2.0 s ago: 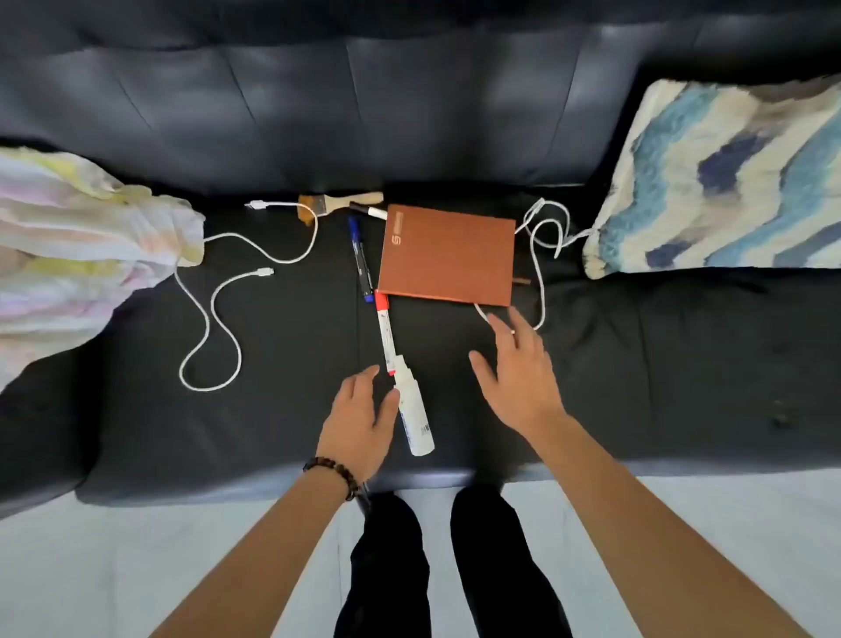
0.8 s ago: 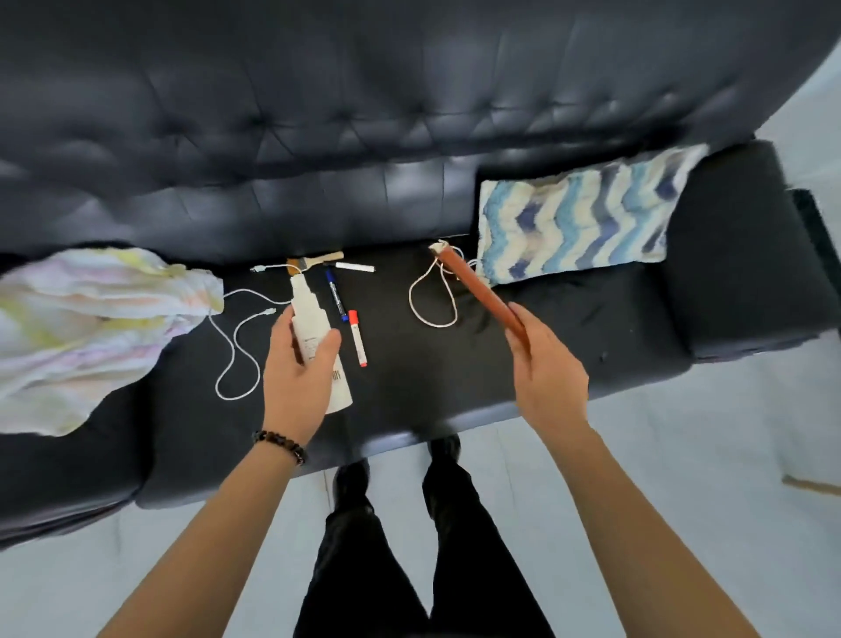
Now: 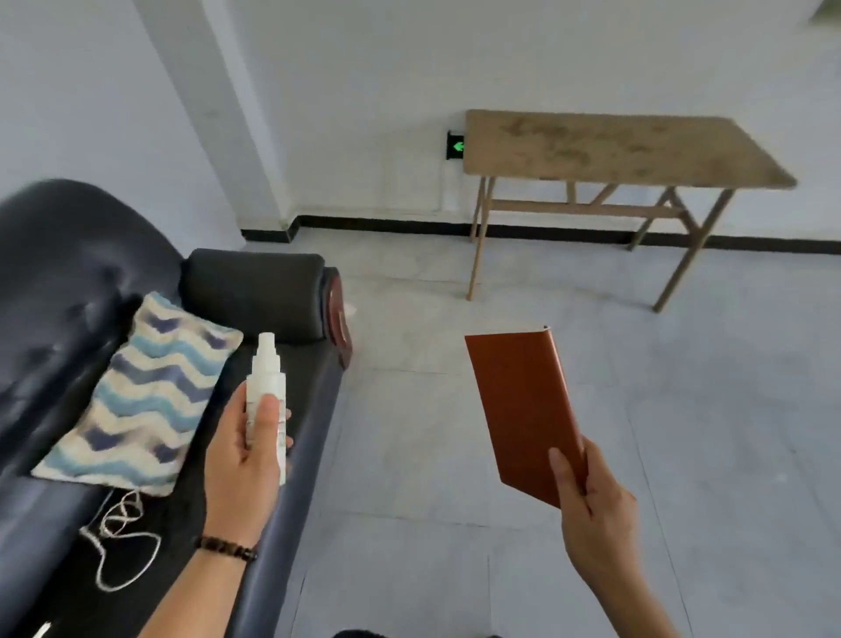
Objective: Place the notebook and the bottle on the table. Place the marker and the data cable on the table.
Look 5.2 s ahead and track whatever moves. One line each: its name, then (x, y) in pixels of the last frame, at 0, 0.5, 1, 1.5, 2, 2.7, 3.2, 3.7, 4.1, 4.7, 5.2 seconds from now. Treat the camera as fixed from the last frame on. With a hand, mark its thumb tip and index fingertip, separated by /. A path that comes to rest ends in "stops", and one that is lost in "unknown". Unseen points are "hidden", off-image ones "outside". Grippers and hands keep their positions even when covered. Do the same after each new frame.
brown notebook: (523, 412) (677, 294) (809, 180) (824, 96) (792, 77) (715, 114) (711, 124) (711, 124) (711, 124) (711, 124) hidden
white spray bottle: (267, 405) (517, 262) (680, 137) (745, 79) (734, 74) (699, 100) (692, 105) (691, 105) (691, 105) (691, 105) hidden
left hand: (274, 398)/(280, 384) (519, 268)/(522, 255) (693, 131)/(677, 133) (759, 74)/(745, 83) (745, 70)/(732, 75) (705, 100)/(693, 101) (697, 107)/(690, 105) (698, 106)/(680, 106) (723, 76)/(707, 80) (769, 84)/(749, 85) (831, 171)/(822, 171)
right hand: (560, 452)/(556, 435) (700, 319)/(691, 321) (815, 204)/(810, 206) (838, 108)/(828, 114) (808, 82)/(801, 88) (730, 114)/(726, 116) (724, 126)/(722, 122) (727, 125)/(726, 123) (769, 83)/(760, 89) (780, 79)/(752, 89) (757, 131)/(728, 136)

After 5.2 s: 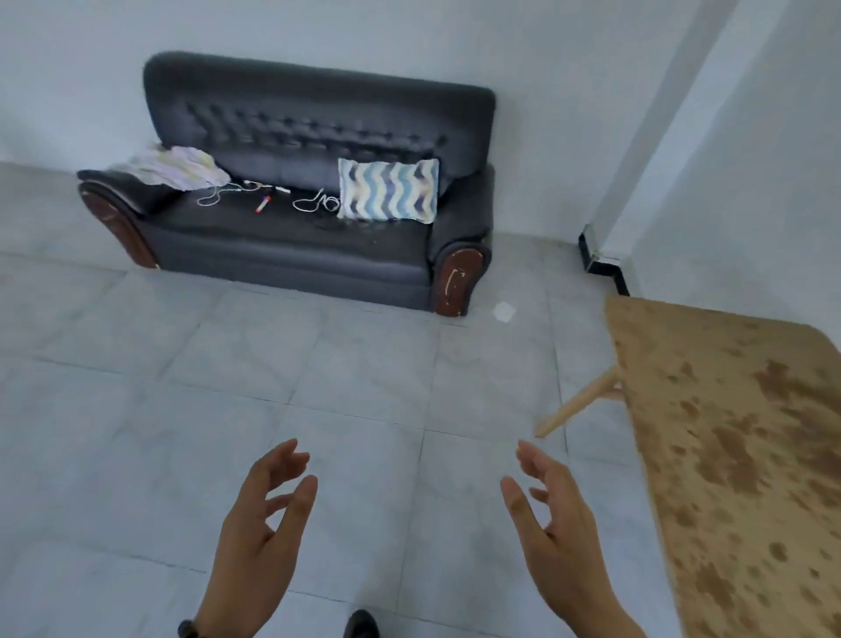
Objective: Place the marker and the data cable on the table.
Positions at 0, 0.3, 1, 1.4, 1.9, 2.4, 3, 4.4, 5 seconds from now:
red-capped marker: (263, 204) (263, 204) (263, 204) (263, 204) (263, 204) (263, 204) (273, 206) (286, 72) (339, 118)
white data cable: (317, 203) (317, 203) (317, 203) (317, 203) (317, 203) (317, 203) (318, 203) (253, 110) (253, 196)
left hand: (310, 486)/(303, 443) (259, 349)/(254, 322) (252, 150)/(241, 147) (233, 113)/(227, 114) (262, 109)/(260, 106) (276, 178)/(272, 176) (275, 206)/(269, 210) (285, 85)/(289, 79) (337, 130)/(347, 130)
right hand: (509, 483)/(515, 444) (413, 339)/(421, 322) (324, 147)/(329, 146) (300, 122)/(302, 109) (302, 116)/(308, 113) (305, 174)/(317, 174) (311, 201)/(319, 205) (258, 113)/(251, 99) (266, 191)/(260, 179)

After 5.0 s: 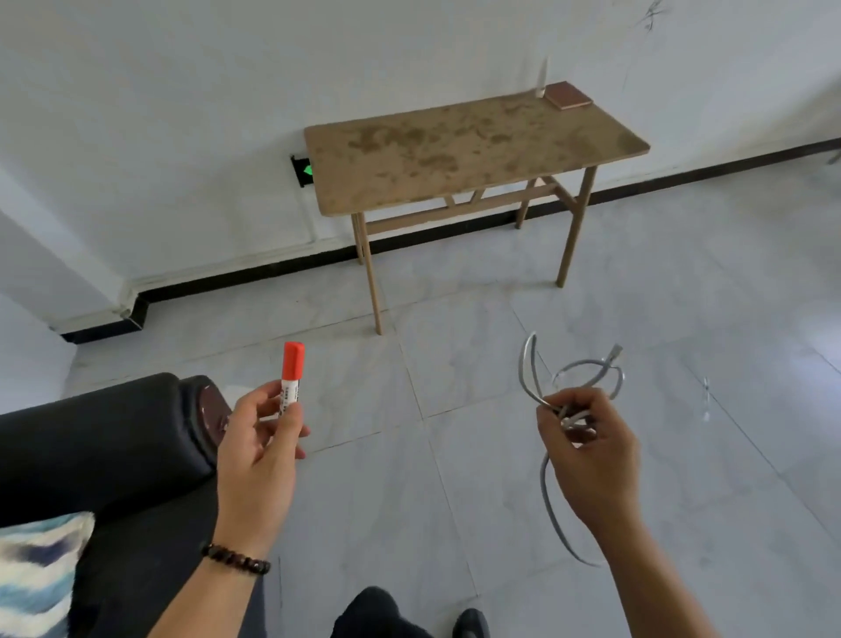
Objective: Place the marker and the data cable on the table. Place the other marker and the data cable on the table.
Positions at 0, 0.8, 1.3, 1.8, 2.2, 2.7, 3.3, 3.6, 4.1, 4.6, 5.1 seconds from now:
red-capped marker: (289, 387) (490, 96) (530, 49) (537, 71) (526, 87) (524, 99) (524, 102) (524, 102) (524, 102) hidden hidden
white data cable: (569, 414) (615, 198) (610, 119) (590, 123) (562, 117) (542, 133) (542, 133) (542, 133) (542, 133) hidden hidden
left hand: (296, 406)/(293, 384) (490, 106)/(490, 98) (531, 56)/(529, 49) (539, 73)/(537, 73) (528, 87)/(522, 89) (528, 106)/(524, 104) (540, 76)/(533, 77) (570, 41)/(556, 44) (603, 108)/(590, 110) (751, 272)/(753, 285) (648, 500)/(646, 526)
right hand: (539, 413)/(547, 410) (596, 147)/(601, 136) (604, 69)/(608, 58) (584, 74)/(585, 68) (564, 72)/(567, 71) (562, 79)/(569, 67) (576, 65)/(576, 66) (612, 33)/(605, 39) (603, 73)/(578, 90) (622, 202)/(600, 199) (517, 354)/(480, 365)

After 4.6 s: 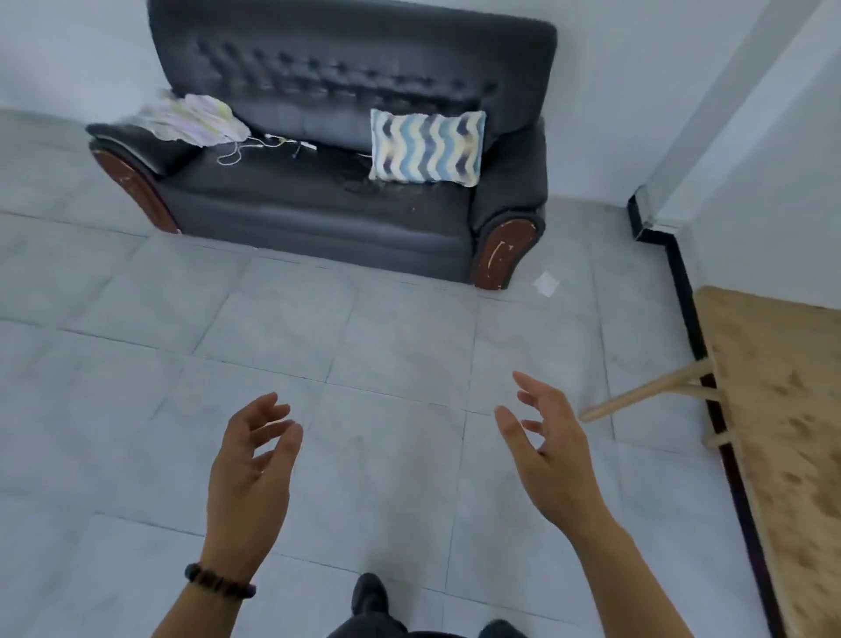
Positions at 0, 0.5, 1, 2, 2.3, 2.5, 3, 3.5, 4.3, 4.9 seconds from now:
white data cable: (239, 150) (239, 150) (239, 150) (239, 150) (239, 150) (239, 150) (245, 151) (223, 59) (259, 2) (389, 152)
blue marker: (297, 151) (297, 151) (297, 151) (297, 151) (297, 151) (297, 151) (287, 154) (263, 67) (249, 54) (342, 213)
left hand: (295, 425)/(282, 396) (251, 205)/(245, 189) (193, 98)/(180, 87) (219, 39)/(217, 31) (240, 100)/(240, 98) (251, 132)/(248, 128) (241, 151)/(243, 152) (221, 53)/(225, 53) outside (402, 148)/(405, 147)
right hand: (501, 411)/(512, 373) (380, 213)/(390, 201) (290, 85)/(296, 76) (260, 49)/(269, 50) (272, 98)/(280, 99) (282, 132)/(291, 131) (285, 156)/(285, 156) (261, 71)/(261, 62) (251, 57)/(248, 40) (343, 217)/(348, 199)

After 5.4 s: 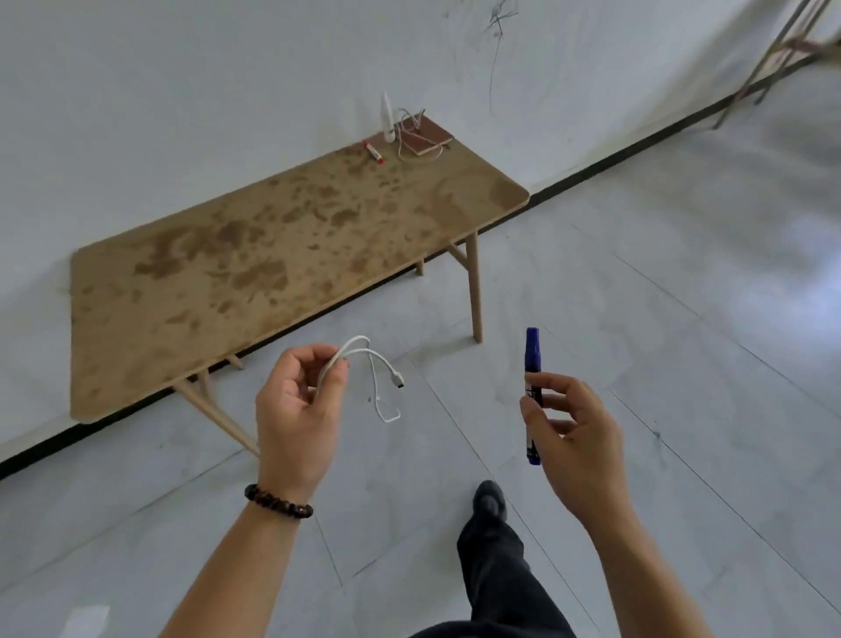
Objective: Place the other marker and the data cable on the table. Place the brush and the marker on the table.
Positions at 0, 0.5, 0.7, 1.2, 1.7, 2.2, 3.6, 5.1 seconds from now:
white data cable: (352, 362) (364, 115) (363, 78) (366, 87) (378, 168) (372, 172) stops
blue marker: (532, 396) (451, 134) (436, 103) (423, 95) (411, 148) (406, 121) hidden hidden
left hand: (344, 358)/(341, 353) (346, 101)/(344, 94) (354, 65)/(352, 59) (359, 79)/(354, 74) (379, 153)/(378, 154) (371, 129)/(368, 143) outside unknown
right hand: (526, 399)/(526, 383) (449, 139)/(444, 122) (434, 107)/(430, 93) (422, 97)/(419, 88) (415, 155)/(409, 151) (412, 126)/(410, 127) (245, 635)/outside unknown

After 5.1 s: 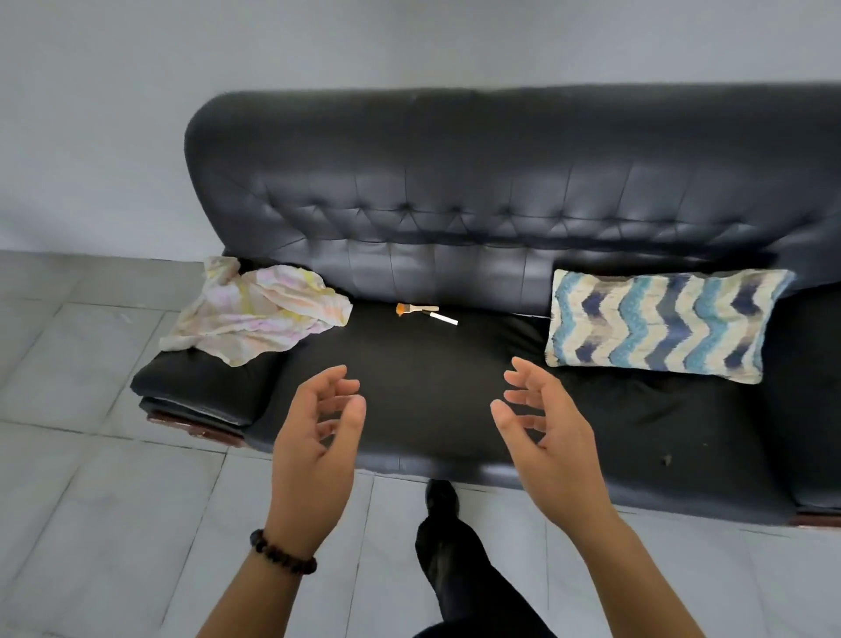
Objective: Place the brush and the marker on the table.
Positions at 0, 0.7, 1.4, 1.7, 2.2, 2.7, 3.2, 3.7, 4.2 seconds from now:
wooden-handled paintbrush: (414, 309) (414, 309) (417, 311) (405, 314) (317, 179) (354, 213) outside hidden hidden
black-capped white marker: (442, 317) (442, 317) (435, 321) (430, 331) (436, 187) (477, 364) hidden hidden hidden
left hand: (358, 404)/(352, 374) (381, 295)/(378, 281) (411, 317)/(408, 309) (398, 317)/(400, 327) (310, 192)/(320, 190) (339, 220)/(343, 221) outside unknown
right hand: (498, 405)/(511, 362) (435, 302)/(441, 288) (439, 325)/(442, 320) (430, 334)/(432, 332) (433, 208)/(433, 189) (454, 383)/(467, 367) unknown

